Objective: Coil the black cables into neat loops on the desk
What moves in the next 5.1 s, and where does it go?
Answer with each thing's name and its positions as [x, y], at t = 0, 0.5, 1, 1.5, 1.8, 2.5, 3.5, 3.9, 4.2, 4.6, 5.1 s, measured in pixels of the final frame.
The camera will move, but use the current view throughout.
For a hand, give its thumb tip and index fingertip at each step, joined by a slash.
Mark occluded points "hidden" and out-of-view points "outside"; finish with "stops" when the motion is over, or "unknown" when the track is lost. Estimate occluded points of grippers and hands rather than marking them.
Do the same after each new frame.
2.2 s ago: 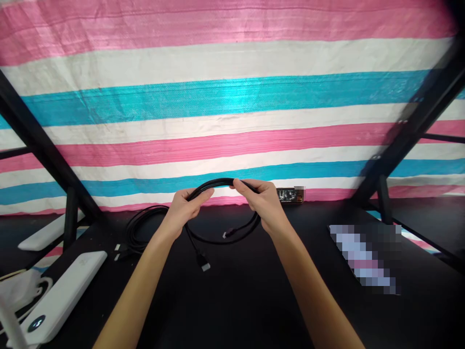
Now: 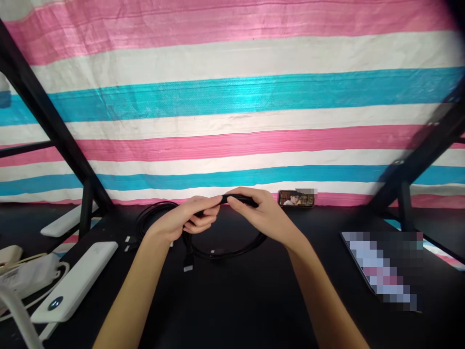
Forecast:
black HDMI cable: [226, 226] [227, 217] [255, 171] [236, 180] [229, 180] [233, 202] [233, 220] [230, 225] [231, 221] [233, 222] [245, 222]
left hand: [223, 198]/[202, 215] [222, 194]/[200, 211] [194, 179]/[211, 185] [190, 167]/[210, 183] [203, 172]/[208, 187] [204, 182]/[201, 197] [215, 187]/[197, 217] [229, 206]/[219, 212] [231, 210]/[212, 210] [225, 198]/[215, 213] [243, 208]/[241, 207]
right hand: [228, 197]/[221, 199] [235, 188]/[233, 197] [311, 154]/[289, 166] [276, 164]/[261, 167] [266, 166]/[255, 166] [252, 176]/[250, 177] [250, 182]/[265, 201] [232, 204]/[229, 203] [231, 203]/[233, 208] [238, 197]/[240, 203] [241, 206]/[235, 201]

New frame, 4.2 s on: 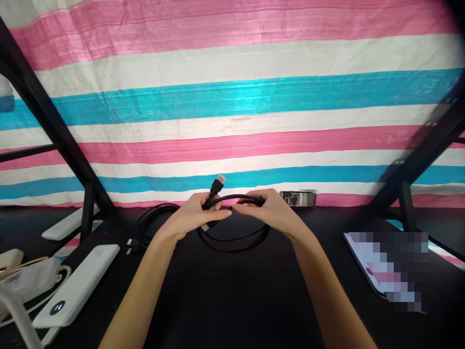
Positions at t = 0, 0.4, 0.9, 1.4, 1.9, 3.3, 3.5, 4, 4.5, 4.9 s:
black HDMI cable: [233, 222] [236, 224] [247, 223] [233, 206] [241, 212] [233, 194] [233, 193] [238, 186] [232, 177] [225, 172]
left hand: [233, 211]/[215, 212] [227, 200]/[217, 214] [246, 209]/[243, 209] [206, 175]/[199, 188] [228, 193]/[211, 206] [209, 192]/[203, 217] [208, 193]/[203, 217] [220, 191]/[225, 217] [219, 187]/[237, 187] [216, 187]/[226, 173]
right hand: [234, 204]/[236, 209] [240, 198]/[242, 204] [244, 207]/[238, 202] [247, 188]/[243, 175] [248, 185]/[243, 176] [268, 167]/[268, 191] [264, 170]/[269, 192] [258, 176]/[268, 201] [240, 184]/[235, 200] [227, 196]/[216, 199]

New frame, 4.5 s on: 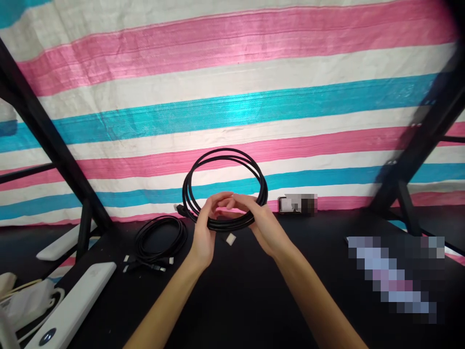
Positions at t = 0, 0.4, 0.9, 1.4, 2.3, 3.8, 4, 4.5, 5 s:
black HDMI cable: [225, 188] [219, 183] [224, 177] [236, 180] [225, 212] [239, 231] [238, 218] [258, 177] [234, 193]
left hand: [213, 198]/[231, 197] [210, 198]/[220, 184] [218, 196]/[228, 185] [237, 228]/[239, 224] [197, 188]/[205, 195] [219, 195]/[216, 212] [219, 197]/[215, 206] [210, 192]/[206, 192] [218, 195]/[216, 206]
right hand: [233, 194]/[229, 211] [221, 206]/[211, 210] [227, 207]/[220, 211] [245, 202]/[238, 209] [238, 208]/[233, 216] [245, 191]/[243, 198] [251, 187]/[247, 189] [310, 165]/[311, 197] [268, 170]/[255, 175]

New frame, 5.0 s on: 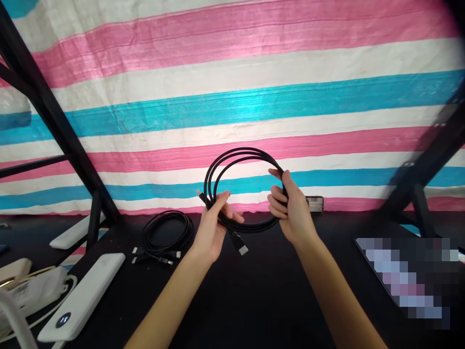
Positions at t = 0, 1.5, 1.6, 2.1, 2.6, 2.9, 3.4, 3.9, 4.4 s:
black HDMI cable: [246, 190] [235, 206] [236, 206] [234, 208] [242, 208] [251, 203] [251, 216] [232, 225] [231, 229]
left hand: [229, 191]/[226, 202] [198, 179]/[200, 202] [199, 180]/[202, 200] [218, 203]/[209, 216] [221, 209]/[233, 213] [244, 210]/[257, 227] [251, 231]/[257, 230] [245, 226]/[254, 230] [222, 219]/[217, 214]
right hand: [283, 167]/[267, 172] [261, 178]/[255, 172] [260, 178]/[254, 176] [249, 202]/[247, 196] [259, 188]/[254, 184] [267, 186]/[261, 183] [259, 205]/[258, 198] [259, 211]/[258, 206] [233, 238]/[227, 219]

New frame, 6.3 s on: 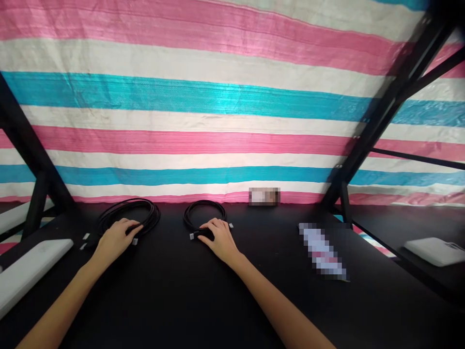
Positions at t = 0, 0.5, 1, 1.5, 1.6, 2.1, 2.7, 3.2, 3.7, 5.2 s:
black HDMI cable: [129, 219] [124, 215] [127, 219] [129, 220] [130, 221] [127, 218] [125, 212] [151, 209] [168, 241] [165, 256]
left hand: [141, 226]/[140, 226] [120, 215]/[124, 216] [133, 222]/[126, 219] [109, 225]/[97, 217] [110, 227]/[96, 218] [104, 219]/[109, 213] [105, 207]/[106, 206] [149, 226]/[143, 230] [169, 265]/[182, 248] [107, 210]/[101, 197]
right hand: [200, 237]/[200, 229] [200, 237]/[200, 229] [200, 237]/[201, 229] [202, 237]/[201, 229] [202, 236]/[201, 229] [202, 236]/[201, 229] [202, 235]/[200, 229] [202, 236]/[200, 229] [202, 235]/[201, 229] [308, 182]/[317, 190]

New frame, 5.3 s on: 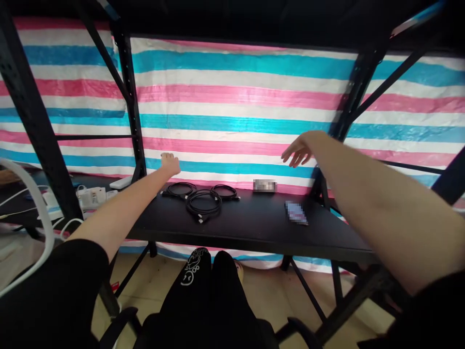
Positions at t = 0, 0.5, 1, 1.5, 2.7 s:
left hand: [184, 165]/[179, 160] [165, 122]/[169, 109] [207, 99]/[219, 88] [213, 129]/[219, 127] [180, 168]/[184, 175]
right hand: [281, 158]/[287, 167] [311, 136]/[321, 143] [263, 114]/[269, 93] [261, 143]/[267, 119] [277, 191]/[278, 173]

